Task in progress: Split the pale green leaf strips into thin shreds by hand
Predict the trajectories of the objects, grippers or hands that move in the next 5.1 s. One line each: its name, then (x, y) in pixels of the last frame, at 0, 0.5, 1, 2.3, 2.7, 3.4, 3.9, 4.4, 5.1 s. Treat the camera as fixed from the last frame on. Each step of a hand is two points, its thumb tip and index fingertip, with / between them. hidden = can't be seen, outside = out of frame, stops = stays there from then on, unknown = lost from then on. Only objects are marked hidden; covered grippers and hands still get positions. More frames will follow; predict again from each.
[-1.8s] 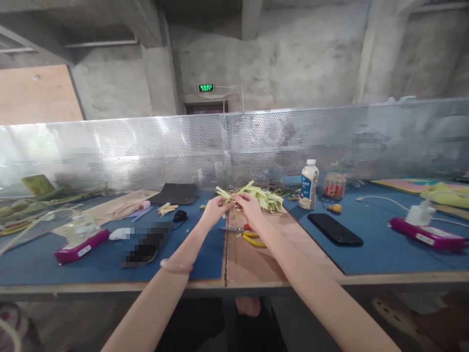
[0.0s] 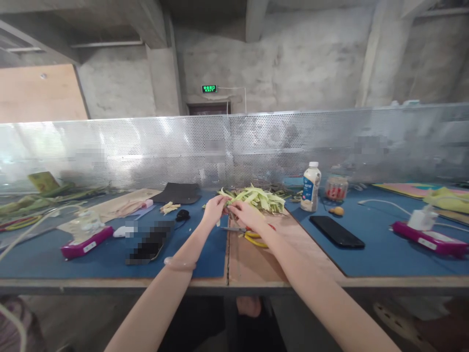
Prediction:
pale green leaf strip bunch: (229, 201) (227, 201) (228, 199) (236, 197) (235, 197) (235, 196) (238, 196) (236, 200) (232, 201)
right hand: (228, 206)/(231, 213) (227, 209)/(232, 217) (231, 202)/(232, 210) (241, 195)/(240, 198) (243, 193)/(241, 196) stops

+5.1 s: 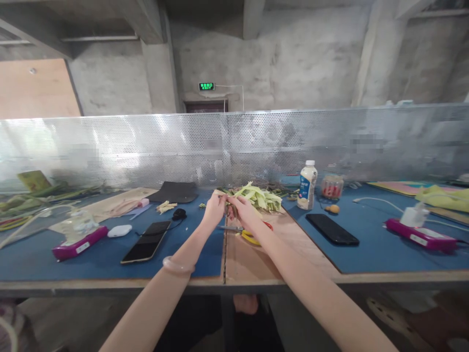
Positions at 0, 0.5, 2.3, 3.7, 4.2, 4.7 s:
right hand: (230, 198)/(229, 202) (235, 194)/(232, 197) (234, 204)/(228, 200) (229, 205)/(228, 213) stops

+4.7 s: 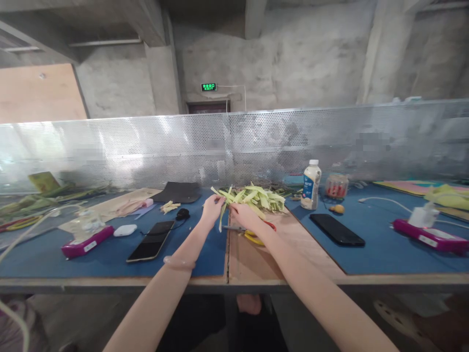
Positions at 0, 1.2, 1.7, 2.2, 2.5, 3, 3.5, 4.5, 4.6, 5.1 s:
left hand: (225, 197)/(226, 200) (224, 194)/(223, 199) (227, 202)/(231, 204) (223, 205)/(233, 202) (226, 200)/(231, 195) (232, 205)/(233, 204) (235, 208)/(236, 208) (235, 207)/(234, 207) (232, 205)/(232, 206) (229, 204)/(230, 204)
right hand: (231, 209)/(229, 214) (236, 203)/(234, 204) (236, 205)/(233, 203) (236, 206)/(234, 206) (238, 204)/(236, 204) (238, 197)/(236, 200) (240, 195)/(240, 201) (241, 195)/(238, 199) (239, 196)/(238, 199) (236, 205)/(235, 207)

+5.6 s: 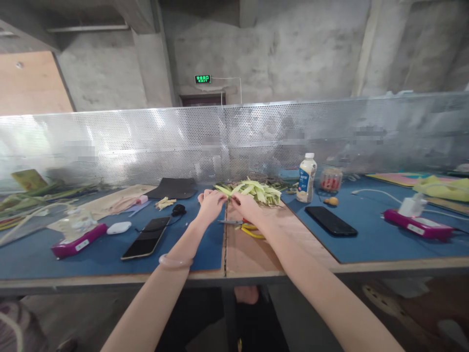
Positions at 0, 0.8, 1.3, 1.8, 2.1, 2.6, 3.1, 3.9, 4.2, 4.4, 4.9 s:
right hand: (232, 200)/(232, 203) (234, 199)/(230, 197) stops

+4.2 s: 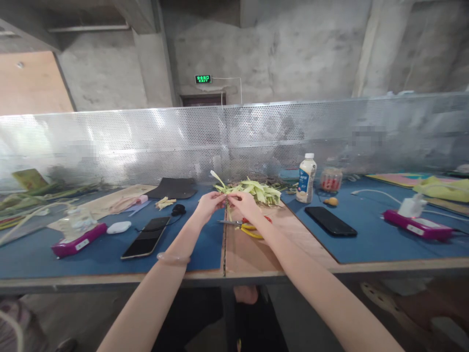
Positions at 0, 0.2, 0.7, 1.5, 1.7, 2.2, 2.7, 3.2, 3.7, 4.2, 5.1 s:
left hand: (228, 196)/(226, 197) (228, 196)/(226, 196) (228, 198)/(225, 197) (226, 197)/(224, 195) (227, 197)/(224, 195) (227, 197)/(226, 196) (231, 197)/(228, 196) (231, 197)/(224, 192) (231, 198)/(230, 188) (229, 198)/(229, 189) (230, 202)/(232, 194)

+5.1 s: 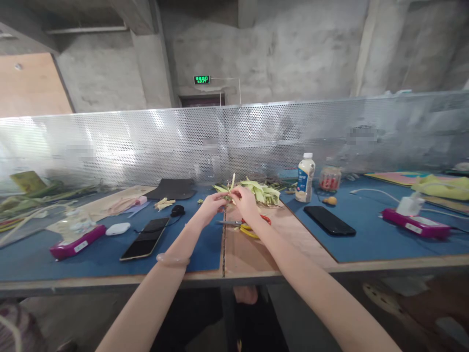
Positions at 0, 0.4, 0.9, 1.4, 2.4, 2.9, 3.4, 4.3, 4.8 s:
right hand: (231, 194)/(230, 193) (232, 192)/(236, 185) (233, 191)/(235, 187) (234, 191)/(230, 187) (234, 193)/(233, 183) (235, 191)/(231, 178) (236, 195)/(227, 189) (231, 195)/(232, 196) (228, 196)/(230, 197)

